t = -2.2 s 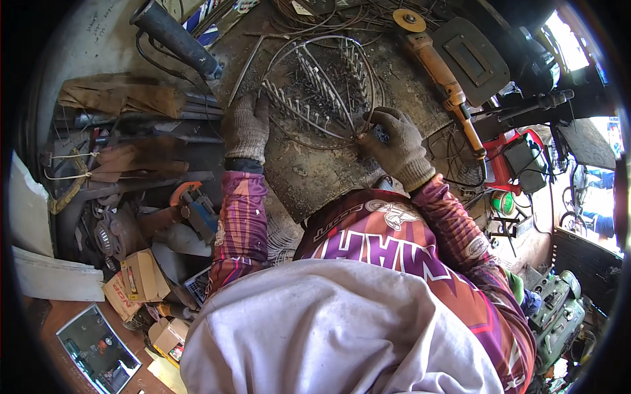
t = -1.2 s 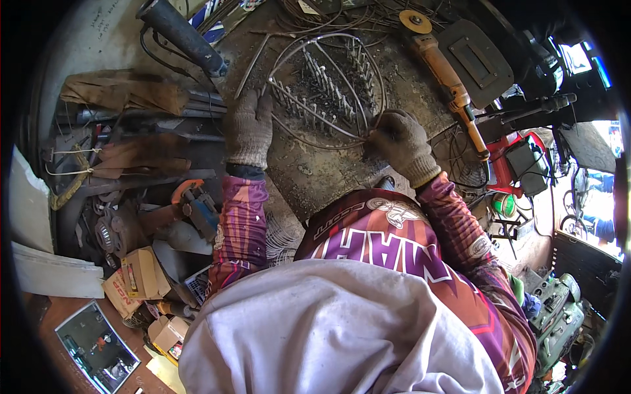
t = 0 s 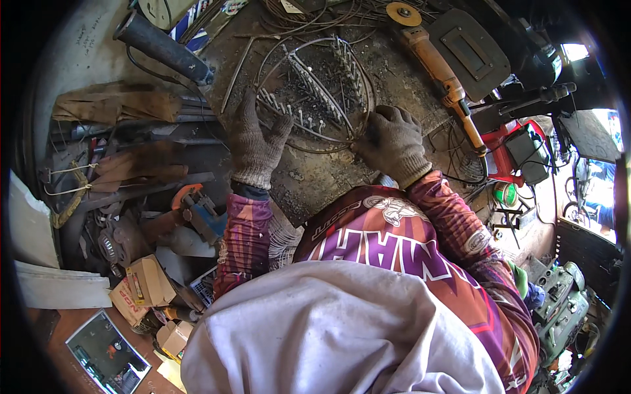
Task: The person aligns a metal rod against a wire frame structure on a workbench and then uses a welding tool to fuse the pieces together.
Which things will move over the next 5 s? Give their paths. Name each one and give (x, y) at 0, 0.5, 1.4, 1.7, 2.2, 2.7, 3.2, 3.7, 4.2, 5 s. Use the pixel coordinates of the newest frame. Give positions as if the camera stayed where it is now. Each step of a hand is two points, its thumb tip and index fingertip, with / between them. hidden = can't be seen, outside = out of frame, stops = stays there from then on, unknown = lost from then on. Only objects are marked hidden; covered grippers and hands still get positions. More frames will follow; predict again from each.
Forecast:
left hand: (290, 117)/(251, 89) (303, 144)/(282, 129) (331, 165)/(327, 148) (340, 162)/(326, 144) (341, 151)/(323, 138) (343, 148)/(326, 146) (270, 64)/(259, 57) (278, 61)/(278, 59) (284, 58)/(275, 57) (305, 98)/(293, 85)
right hand: (359, 146)/(371, 118) (360, 145)/(373, 118) (399, 124)/(401, 118) (377, 126)/(382, 95) (368, 129)/(370, 93) (369, 124)/(372, 89) (371, 123)/(373, 90) (372, 123)/(373, 89) (371, 123)/(374, 89) (375, 115)/(373, 91)

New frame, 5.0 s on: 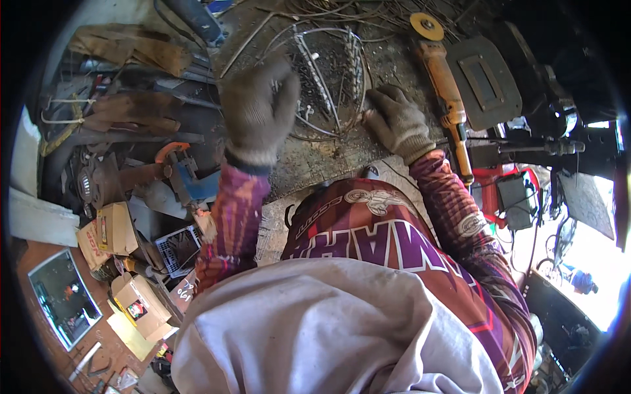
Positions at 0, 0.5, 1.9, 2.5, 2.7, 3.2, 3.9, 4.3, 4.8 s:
left hand: (301, 80)/(292, 65) (322, 143)/(328, 130) (330, 140)/(323, 124) (331, 137)/(323, 127) (332, 137)/(324, 125) (333, 139)/(327, 126) (330, 141)/(325, 124) (331, 144)/(327, 123) (318, 142)/(321, 121)
right hand: (369, 116)/(375, 92) (384, 102)/(381, 87) (344, 85)/(346, 81) (342, 77)/(345, 72) (348, 81)/(347, 74) (358, 92)/(355, 84) (362, 72)/(350, 56) (386, 135)/(386, 111) (362, 151)/(361, 125)

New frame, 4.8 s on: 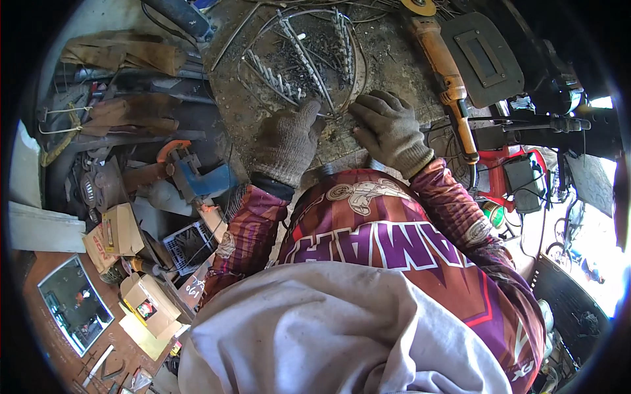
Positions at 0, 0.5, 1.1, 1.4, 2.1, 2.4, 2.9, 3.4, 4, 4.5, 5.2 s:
round wire frame with spiked rods: (306, 64) (306, 64) (311, 56) (311, 61) (299, 61) (298, 58) (300, 48) (295, 49) (294, 51) (299, 53) (292, 62)
left hand: (314, 126)/(315, 105) (317, 128)/(312, 99) (317, 107)/(337, 92) (315, 112)/(338, 94) (305, 112)/(331, 86) (304, 111)/(329, 84) (303, 105)/(322, 76) (301, 102)/(323, 70) (300, 108)/(334, 85) (312, 106)/(342, 82) (312, 103)/(346, 71)
right hand: (360, 132)/(357, 107) (360, 130)/(364, 102) (392, 112)/(389, 95) (421, 153)/(420, 140) (398, 214)/(395, 219) (401, 207)/(398, 211) (404, 217)/(403, 218) (403, 203)/(400, 208) (404, 196)/(403, 201) (400, 204)/(398, 208) (397, 185)/(394, 176)

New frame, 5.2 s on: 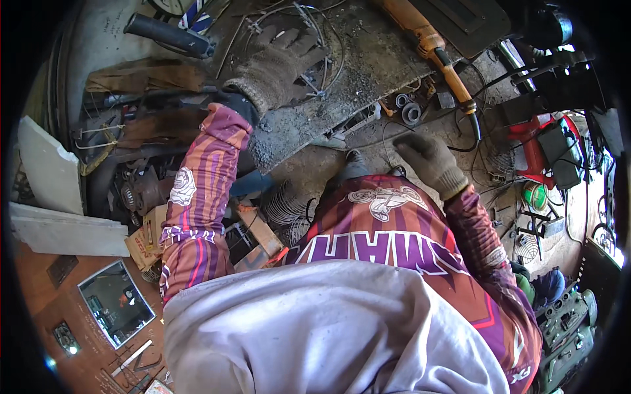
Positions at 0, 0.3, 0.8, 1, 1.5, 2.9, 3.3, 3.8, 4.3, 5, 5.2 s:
round wire frame with spiked rods: (290, 53) (293, 49) (294, 51) (295, 48) (300, 48) (300, 46) (294, 50) (295, 49) (302, 43) (302, 47) (301, 50)
welding electrode holder with rod: (555, 62) (555, 62) (555, 62) (555, 62) (555, 62) (565, 71) (568, 69) (600, 109) (547, 230) (436, 207) (419, 178)
left hand: (306, 82)/(330, 49) (307, 84)/(331, 51) (313, 85)/(335, 54) (308, 83)/(331, 52) (314, 82)/(331, 55) (302, 91)/(322, 59) (302, 91)/(324, 58) (301, 96)/(324, 63) (309, 88)/(333, 55) (316, 84)/(342, 51) (317, 85)/(345, 51)
right hand: (404, 152)/(404, 146) (354, 104)/(352, 68) (345, 112)/(344, 73) (345, 108)/(343, 69) (516, 115)/(527, 105) (562, 75)/(557, 61) (563, 67)/(563, 59) unknown

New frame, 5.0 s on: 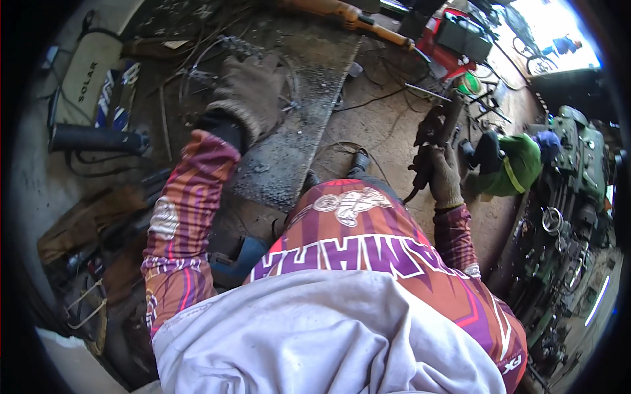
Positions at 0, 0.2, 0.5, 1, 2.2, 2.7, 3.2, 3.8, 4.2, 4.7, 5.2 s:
welding electrode holder with rod: (441, 131) (415, 120) (388, 116) (370, 116) (366, 119) (356, 135) (355, 141) (361, 123) (356, 128) (359, 126) (372, 125)
right hand: (434, 148)/(429, 143) (406, 148)/(406, 138) (381, 142)/(378, 133) (363, 150)/(367, 135) (358, 156)/(365, 139) (351, 164)/(363, 144) (348, 168)/(351, 147) (348, 160)/(361, 144) (348, 162)/(359, 141) (349, 160)/(355, 133) (359, 165)/(361, 142)

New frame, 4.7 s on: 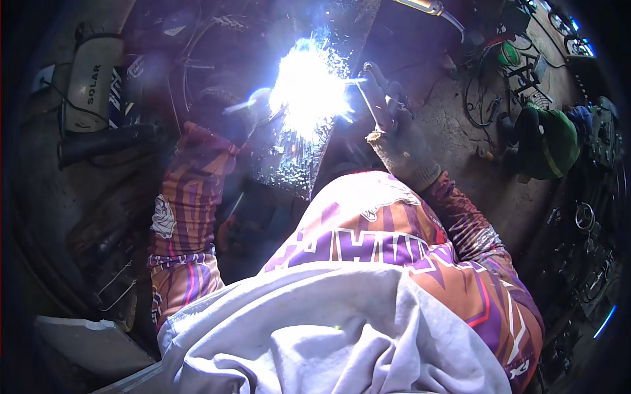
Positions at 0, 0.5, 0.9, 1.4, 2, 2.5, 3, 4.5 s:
welding electrode holder with rod: (381, 100) (396, 98) (390, 103) (386, 103) (381, 103) (384, 103) (392, 102) (388, 98)
right hand: (374, 136)/(381, 105) (385, 142)/(389, 115) (381, 139)/(396, 117) (379, 140)/(391, 119) (374, 139)/(388, 111) (374, 140)/(384, 114) (382, 137)/(396, 117) (379, 134)/(391, 114)

